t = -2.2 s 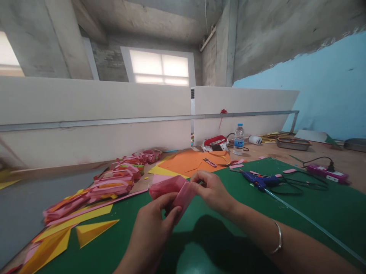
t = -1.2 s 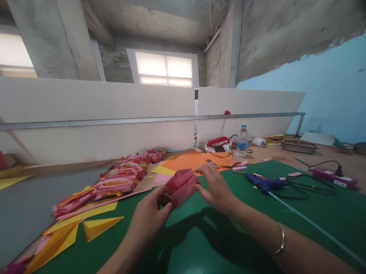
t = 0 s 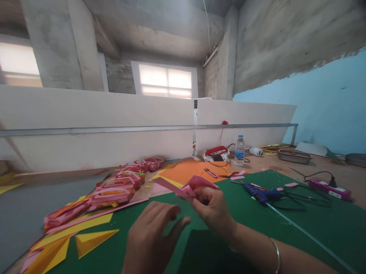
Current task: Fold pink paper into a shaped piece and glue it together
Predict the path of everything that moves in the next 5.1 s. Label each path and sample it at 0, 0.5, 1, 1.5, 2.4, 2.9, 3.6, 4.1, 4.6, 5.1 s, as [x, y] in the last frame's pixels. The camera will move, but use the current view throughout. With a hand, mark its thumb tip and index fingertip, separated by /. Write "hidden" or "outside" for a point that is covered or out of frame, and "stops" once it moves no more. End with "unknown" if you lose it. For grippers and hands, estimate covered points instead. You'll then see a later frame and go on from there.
folded pink paper piece: [194, 187] [193, 196] [193, 200] [194, 199] [190, 197] [174, 200] [173, 207] [179, 229] [177, 233] [178, 232]
pink thread snips: [210, 173] [210, 173] [210, 173] [210, 173] [210, 173] [210, 173] [202, 163] [183, 204] [183, 208] [182, 209]
left hand: [185, 219]/[178, 220] [179, 211]/[180, 206] [174, 218]/[181, 216] [178, 213]/[174, 212] unknown
right hand: [188, 200]/[199, 209] [182, 209]/[190, 218] [181, 210]/[185, 218] [183, 211]/[184, 217] [178, 215]/[178, 217] [208, 169]/[209, 166] [203, 171]/[202, 171] [187, 204]/[185, 205] [184, 210]/[183, 216] [183, 207]/[185, 214]

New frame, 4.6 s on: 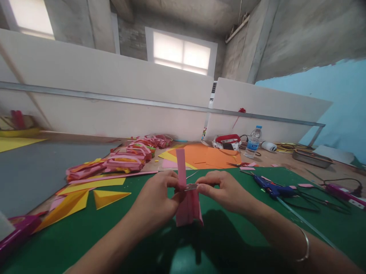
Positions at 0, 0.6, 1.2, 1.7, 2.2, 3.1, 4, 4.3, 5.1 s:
folded pink paper piece: [189, 207] [190, 207] [191, 206] hidden hidden [209, 219] stops
pink thread snips: [196, 186] [196, 186] [209, 156] [223, 174] stops
blue hot glue gun: [271, 187] [271, 187] [271, 187] [271, 187] [268, 187] [256, 220] [251, 229] [247, 231] [270, 188]
right hand: [197, 187]/[194, 193] [197, 185]/[196, 191] [213, 156]/[206, 166] [227, 167]/[224, 165] [285, 191]/[276, 188] [280, 234]/[264, 266] [271, 244]/outside [269, 249]/outside [270, 202]/[266, 204]

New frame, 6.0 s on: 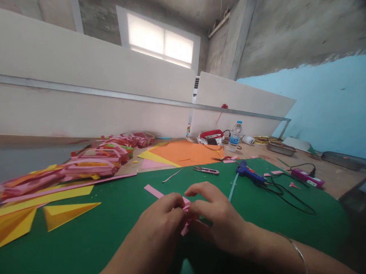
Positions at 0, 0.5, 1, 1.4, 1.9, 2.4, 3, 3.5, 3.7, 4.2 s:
folded pink paper piece: [186, 213] [189, 209] [184, 215] [183, 215] [185, 205] [190, 207] [191, 197] [197, 190] [195, 193] [188, 189]
left hand: [181, 220]/[190, 229] [184, 217]/[192, 222] [168, 251]/[196, 191] [186, 245]/[188, 223] [188, 219]/[193, 210] [190, 214]/[196, 192] unknown
right hand: [188, 222]/[190, 219] [193, 213]/[195, 217] [191, 221]/[193, 227] [191, 211]/[194, 219] [196, 211]/[191, 209] [200, 213]/[207, 210] [209, 207]/[215, 199] [219, 201]/[222, 194] [215, 199]/[221, 195] [211, 197]/[212, 207]

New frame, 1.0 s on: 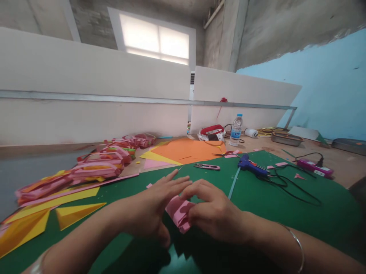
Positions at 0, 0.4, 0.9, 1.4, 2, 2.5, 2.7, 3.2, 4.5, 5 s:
folded pink paper piece: [180, 212] [180, 212] [181, 202] [186, 204] [187, 195] [192, 188] [190, 190] [183, 187] [179, 185] [172, 177]
left hand: [167, 247]/[193, 188] [183, 240]/[185, 220] [184, 215]/[189, 207] [187, 211]/[192, 189] unknown
right hand: [187, 218]/[189, 224] [187, 208]/[191, 215] [192, 208]/[187, 206] [195, 210]/[202, 206] [205, 203]/[210, 195] [215, 197]/[218, 190] [211, 195]/[217, 191] [207, 193]/[208, 203] [208, 195]/[200, 199] [184, 180]/[184, 187]

